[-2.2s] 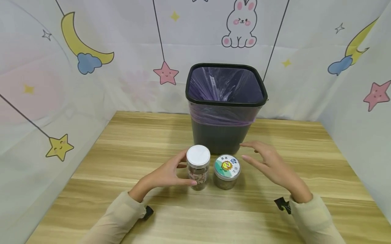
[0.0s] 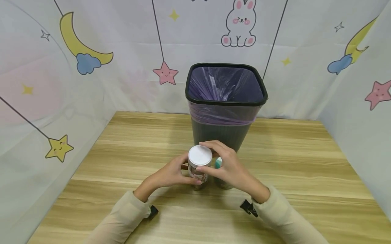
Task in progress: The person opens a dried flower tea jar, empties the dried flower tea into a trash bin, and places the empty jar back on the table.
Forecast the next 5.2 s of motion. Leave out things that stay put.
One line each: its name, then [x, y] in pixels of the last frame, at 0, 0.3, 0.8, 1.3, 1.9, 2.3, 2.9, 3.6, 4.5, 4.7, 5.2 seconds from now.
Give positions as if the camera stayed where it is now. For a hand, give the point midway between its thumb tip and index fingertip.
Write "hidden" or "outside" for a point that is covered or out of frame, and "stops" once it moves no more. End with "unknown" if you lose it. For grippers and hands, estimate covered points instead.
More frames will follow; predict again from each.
white round jar lid: [200, 155] [202, 154] [209, 154] [214, 154] [215, 155] [214, 160] [215, 158] [219, 159] [222, 163] stops
left hand: [197, 166] [199, 165] [202, 166] [205, 167] [206, 167] [207, 172] [206, 170] [207, 169] [208, 171] stops
right hand: [195, 156] [198, 155] [205, 156] [208, 157] [210, 157] [211, 161] [211, 161] [209, 158] [215, 166] stops

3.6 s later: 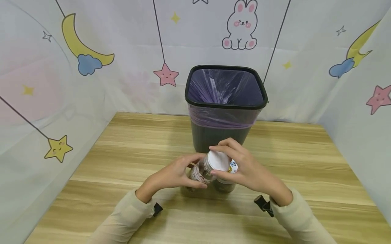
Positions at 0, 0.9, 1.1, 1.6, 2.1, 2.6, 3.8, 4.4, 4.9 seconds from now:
white round jar lid: [218, 161] [221, 166] [221, 167] [221, 166] [223, 168] stops
right hand: [208, 161] [214, 169] [212, 169] [213, 167] [217, 171] [212, 168] [212, 176] [211, 168] [212, 173]

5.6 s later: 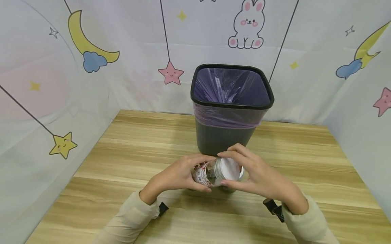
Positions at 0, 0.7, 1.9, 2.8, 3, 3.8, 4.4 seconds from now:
white round jar lid: [230, 169] [230, 171] [229, 169] [231, 171] [230, 172] [238, 168] [252, 163]
right hand: [216, 170] [219, 174] [218, 171] [225, 176] [226, 177] [233, 173] [244, 166]

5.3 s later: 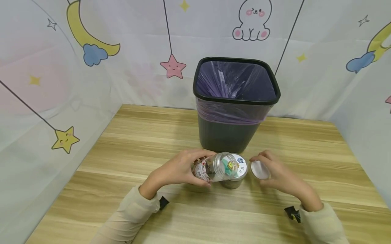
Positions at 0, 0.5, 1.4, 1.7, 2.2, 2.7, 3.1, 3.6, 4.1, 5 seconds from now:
clear dried flower tea jar: [211, 168] [211, 168] [210, 167] [209, 166] [208, 165] [208, 164] [204, 162] [195, 150] [180, 132] [169, 96]
left hand: [210, 170] [210, 170] [209, 169] [209, 168] [208, 167] [207, 166] [205, 163] [195, 151] [181, 133] [171, 96]
right hand: [251, 170] [249, 174] [247, 173] [255, 151] [277, 113] [268, 90] [266, 93] stops

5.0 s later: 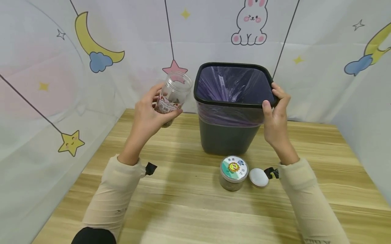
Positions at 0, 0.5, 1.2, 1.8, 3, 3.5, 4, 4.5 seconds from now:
clear dried flower tea jar: [170, 98] [176, 85] [184, 78] [188, 75] [189, 73] [192, 73] stops
left hand: [172, 98] [176, 88] [184, 80] [188, 75] [193, 72] [195, 73] [197, 70] [200, 64]

